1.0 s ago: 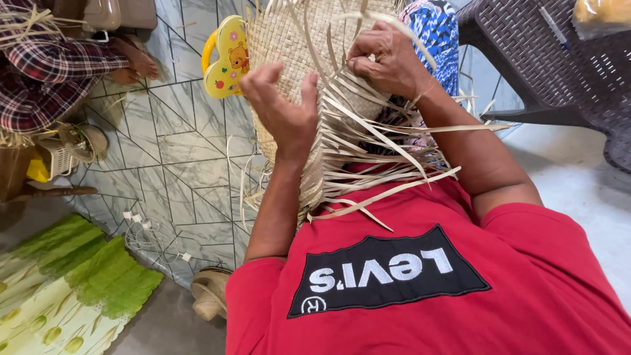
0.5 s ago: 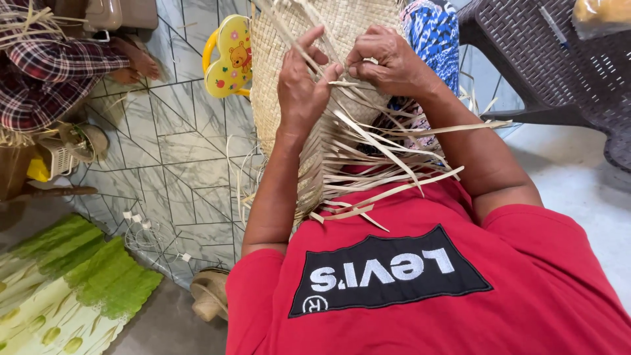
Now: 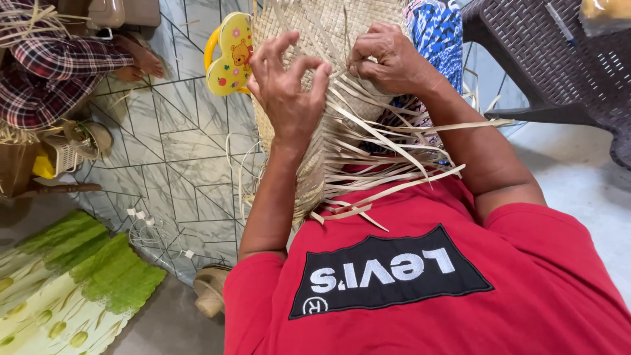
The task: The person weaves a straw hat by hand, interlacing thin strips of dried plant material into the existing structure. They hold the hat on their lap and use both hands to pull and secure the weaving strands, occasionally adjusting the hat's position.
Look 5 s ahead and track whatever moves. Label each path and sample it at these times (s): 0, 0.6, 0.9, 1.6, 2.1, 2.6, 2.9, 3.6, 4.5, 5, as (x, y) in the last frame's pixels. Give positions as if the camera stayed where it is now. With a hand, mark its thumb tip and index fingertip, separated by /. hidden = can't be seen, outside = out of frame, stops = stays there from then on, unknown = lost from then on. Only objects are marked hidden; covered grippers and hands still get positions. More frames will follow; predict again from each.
partly woven straw hat: (327, 77) (323, 74) (324, 72) (320, 76) (326, 76) (329, 80) (329, 82) (328, 82) (321, 72) (310, 76)
left hand: (325, 65)/(317, 68) (329, 86)/(324, 93) (326, 85)/(322, 93) (324, 81)/(320, 88) (337, 73)/(329, 75) (351, 67)/(348, 76) (355, 75)/(347, 86) (335, 91)/(331, 96) (352, 91)/(343, 93) (360, 85)/(339, 55)
right hand: (347, 70)/(361, 72) (340, 65)/(350, 77) (342, 62)/(357, 74) (350, 67)/(349, 76) (353, 74)/(352, 74) (357, 72)/(357, 77) (351, 77)/(360, 80) (354, 80)/(359, 82) (359, 82)/(366, 78) (376, 85)/(378, 84)

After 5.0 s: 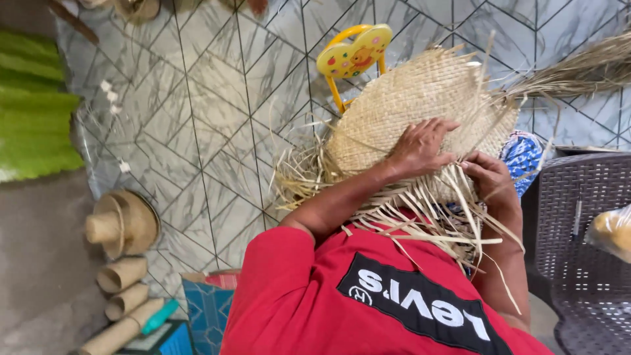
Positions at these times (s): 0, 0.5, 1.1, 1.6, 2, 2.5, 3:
partly woven straw hat: (419, 120) (420, 134) (418, 138) (423, 135) (420, 129) (422, 132) (442, 130)
left hand: (455, 157)/(456, 125) (230, 139)/(224, 134) (284, 182)/(277, 186) (296, 173)/(292, 177) (248, 151)/(236, 145) (231, 79)/(222, 73) (400, 146)/(409, 134)
right hand: (460, 166)/(461, 166) (469, 162)/(468, 163) (468, 151)/(470, 157) (484, 175)/(489, 160) (484, 192)/(492, 172) (480, 167)/(480, 164) (473, 161)/(479, 162)

